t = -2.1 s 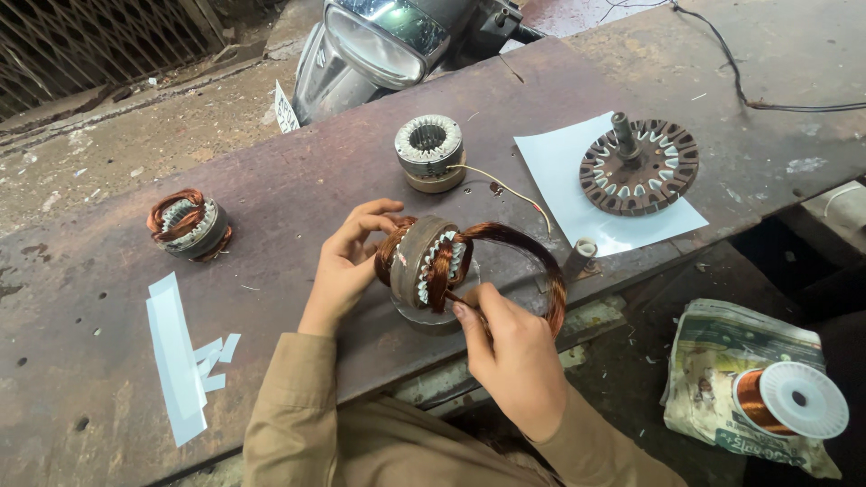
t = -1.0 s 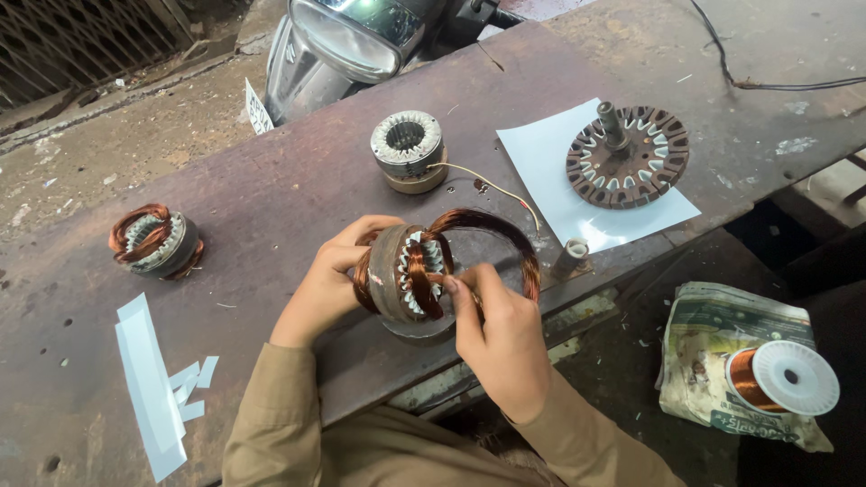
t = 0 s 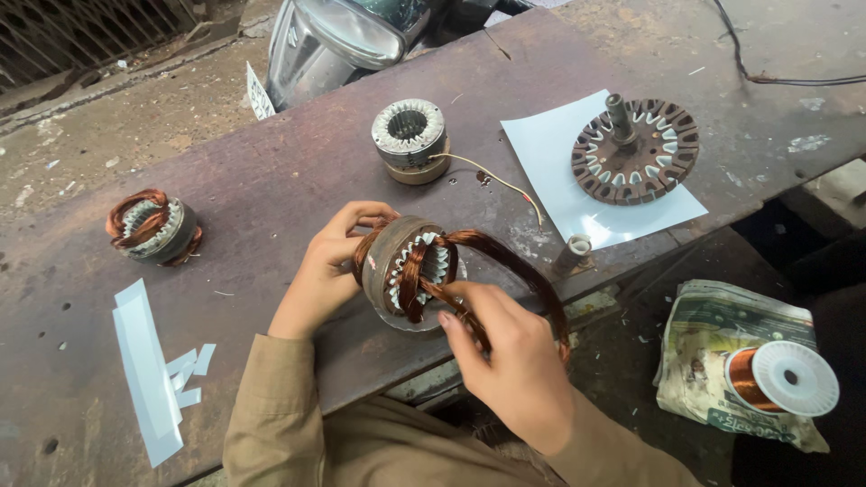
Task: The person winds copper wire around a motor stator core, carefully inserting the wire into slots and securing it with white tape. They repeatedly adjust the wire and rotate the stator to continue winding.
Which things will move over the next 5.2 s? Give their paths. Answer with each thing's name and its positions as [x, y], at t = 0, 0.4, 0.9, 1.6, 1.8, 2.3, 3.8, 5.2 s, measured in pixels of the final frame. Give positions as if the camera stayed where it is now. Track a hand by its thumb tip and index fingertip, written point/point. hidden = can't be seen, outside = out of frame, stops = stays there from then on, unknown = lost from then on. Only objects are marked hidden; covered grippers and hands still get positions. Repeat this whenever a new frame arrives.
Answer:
loose copper wire coil: [518, 281] [505, 279] [512, 271] [510, 270] [520, 268] [513, 269] [516, 264] [515, 272]
left hand: [390, 266]/[398, 246] [391, 266]/[396, 244] [393, 268]/[401, 234] [399, 281]/[413, 252] [400, 281]/[414, 249] [399, 282]/[413, 254] [389, 282]/[396, 252] [375, 304]/[394, 276]
right hand: [445, 317]/[452, 288] [437, 315]/[442, 291] [441, 306]/[448, 289] [437, 318]/[435, 289] [442, 305]/[441, 287] [440, 309]/[436, 284] [440, 300]/[439, 280] [452, 331]/[435, 294]

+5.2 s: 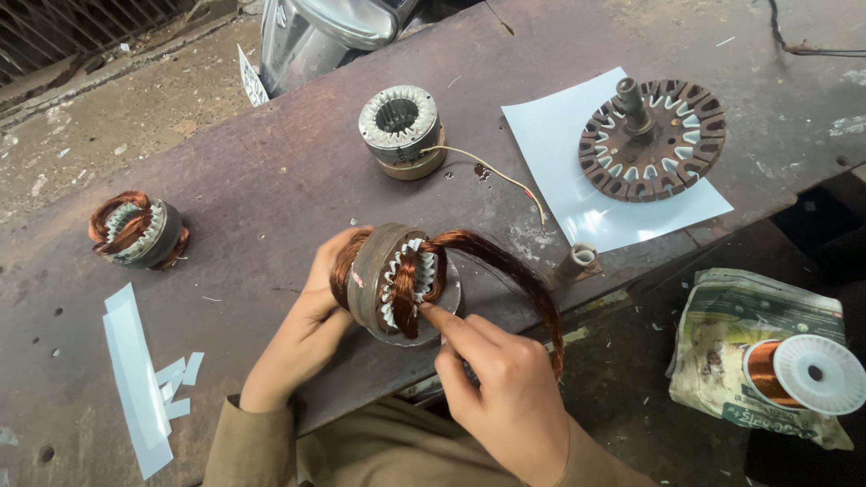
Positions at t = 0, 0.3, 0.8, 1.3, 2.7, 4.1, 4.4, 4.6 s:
stator core with partial copper windings: [392, 279] [394, 274] [388, 274] [393, 276] [384, 257] stops
loose copper wire coil: [514, 281] [507, 285] [508, 281] [509, 306] [460, 329] [472, 323] stops
small white insulation strip: hidden hidden hidden hidden hidden hidden outside [399, 441]
left hand: [366, 310]/[385, 281] [355, 296]/[373, 268] [337, 301]/[353, 271] [339, 294]/[358, 275] [213, 370]/[166, 362] [397, 484]/[400, 467] outside outside
right hand: [445, 346]/[426, 305] [436, 328]/[428, 303] [440, 333]/[424, 300] [434, 385]/[421, 329] [486, 452]/[487, 423] unknown

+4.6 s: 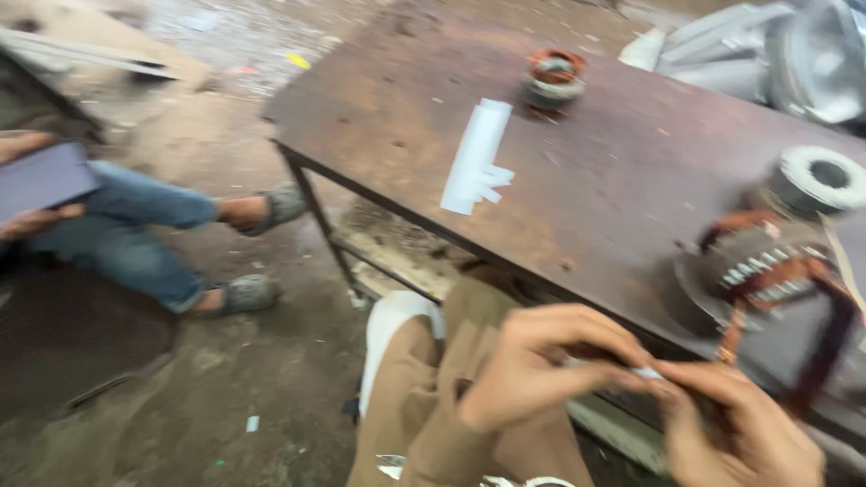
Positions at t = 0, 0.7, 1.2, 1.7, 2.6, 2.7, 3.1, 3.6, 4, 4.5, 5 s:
stator core with partial copper windings: [758, 262] [758, 262] [758, 262] [758, 262] [761, 271] [761, 271] [755, 277] [762, 278] [759, 277] [760, 277] [767, 277]
small white insulation strip: [647, 372] [604, 447] [612, 426] [662, 412] [764, 312] [766, 311] [759, 317] [781, 325] [758, 313] [757, 314] [766, 310]
left hand: [623, 376]/[631, 358] [579, 433]/[566, 426] [589, 422]/[570, 403] [634, 411]/[642, 388] [740, 255]/[747, 217] [741, 253]/[749, 217] [740, 257]/[747, 223] [742, 258]/[743, 222] [741, 259]/[743, 225] [739, 255]/[745, 223] [742, 255]/[756, 224]
right hand: [683, 398]/[691, 381] [607, 463]/[634, 438] [605, 444]/[647, 412] [676, 422]/[686, 409] [773, 324]/[788, 328] [772, 324]/[790, 327] [765, 322]/[776, 316] [785, 339]/[791, 323] [773, 324]/[801, 295] [746, 328]/[783, 295] [737, 318]/[783, 293]

